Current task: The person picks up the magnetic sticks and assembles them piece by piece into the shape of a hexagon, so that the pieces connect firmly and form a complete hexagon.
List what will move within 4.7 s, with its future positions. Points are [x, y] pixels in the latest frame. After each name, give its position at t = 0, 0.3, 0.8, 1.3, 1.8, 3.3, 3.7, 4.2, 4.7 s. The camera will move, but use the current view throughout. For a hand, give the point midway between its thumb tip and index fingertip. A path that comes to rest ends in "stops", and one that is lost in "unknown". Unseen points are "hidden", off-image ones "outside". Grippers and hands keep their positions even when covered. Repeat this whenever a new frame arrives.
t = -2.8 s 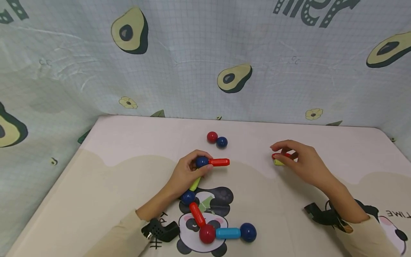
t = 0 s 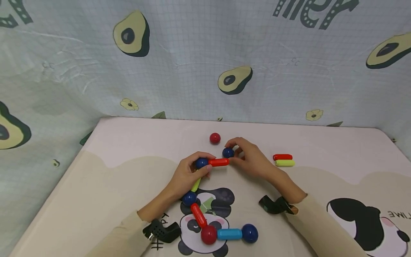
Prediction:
blue magnetic ball: [228, 153] [235, 159] [237, 160] [233, 158] stops
lime green magnetic stick: [285, 163] [285, 163] [285, 163] [285, 163] [285, 163] [285, 163] [286, 166] [270, 168] [253, 171]
right hand: [225, 154] [230, 160] [232, 165] [228, 160] [226, 161] [285, 164] [283, 168] [267, 170] [251, 172]

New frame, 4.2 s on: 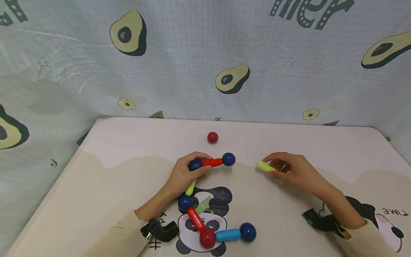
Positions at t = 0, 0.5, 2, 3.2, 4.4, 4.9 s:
chain of magnetic sticks and balls: [185, 203] [185, 203] [181, 230] [180, 240] stops
blue magnetic ball: [229, 159] [228, 160] [214, 171] [203, 170] stops
lime green magnetic stick: [266, 167] [250, 170] [231, 175] [221, 172] [218, 169] [218, 169]
red magnetic ball: [213, 137] [213, 137] [213, 137] [213, 137] [212, 138] [225, 149]
right hand: [264, 169] [248, 171] [229, 174] [266, 158] [209, 142] [219, 151]

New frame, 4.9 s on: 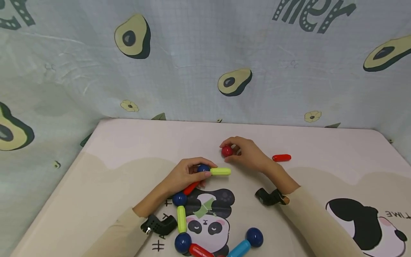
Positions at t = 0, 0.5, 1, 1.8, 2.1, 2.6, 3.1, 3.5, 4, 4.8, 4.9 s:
chain of magnetic sticks and balls: [183, 243] [183, 242] [183, 242] [189, 250] stops
red magnetic ball: [227, 151] [243, 166] [238, 171] [235, 174] [234, 175] [235, 175] [234, 175] [235, 176] [234, 175] [234, 177] [234, 178]
red magnetic stick: [282, 158] [282, 158] [282, 158] [282, 158] [282, 158] [282, 158] [283, 160] [281, 160] [265, 170] [250, 186] [249, 188]
right hand: [221, 153] [235, 169] [230, 174] [226, 176] [239, 172] [277, 160] [278, 161] [278, 161] [263, 170] [244, 185] [243, 186]

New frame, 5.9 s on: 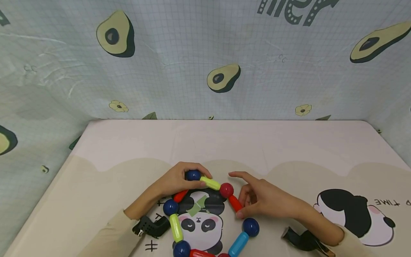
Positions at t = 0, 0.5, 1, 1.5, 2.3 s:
chain of magnetic sticks and balls: [181, 249] [196, 245] [206, 219] [205, 219] hidden
blue magnetic ball: [193, 176] [196, 172] [209, 159] [209, 159] hidden
lime green magnetic stick: [211, 183] [213, 177] [224, 162] [224, 163] hidden
red magnetic ball: [227, 190] [230, 180] [239, 165] [240, 165] hidden
red magnetic stick: [236, 204] [240, 192] [248, 176] [249, 177] hidden
left hand: [206, 181] [207, 176] [208, 177] [198, 204] unknown
right hand: [229, 194] [234, 183] [242, 173] [251, 201] unknown

